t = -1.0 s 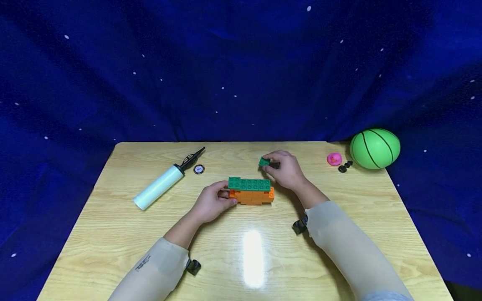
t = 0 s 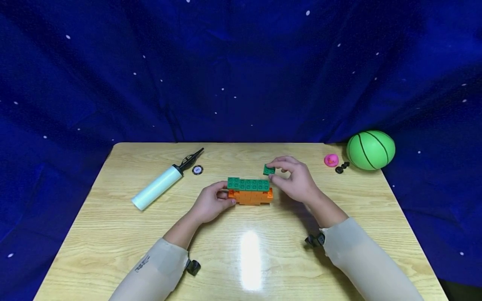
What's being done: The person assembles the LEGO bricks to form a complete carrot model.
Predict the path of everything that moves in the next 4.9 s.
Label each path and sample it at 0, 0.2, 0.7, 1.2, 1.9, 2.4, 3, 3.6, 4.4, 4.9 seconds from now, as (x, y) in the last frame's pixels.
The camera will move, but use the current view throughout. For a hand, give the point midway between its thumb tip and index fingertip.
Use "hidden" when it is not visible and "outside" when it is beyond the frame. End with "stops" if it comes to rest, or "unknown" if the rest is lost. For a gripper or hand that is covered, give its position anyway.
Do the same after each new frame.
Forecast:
small green LEGO brick: (269, 171) (271, 173) (269, 182) (269, 184) (270, 185) (270, 185) (269, 183) (269, 182) (268, 176) (269, 172)
right hand: (270, 171) (272, 172) (271, 182) (268, 184) (269, 186) (267, 186) (270, 191) stops

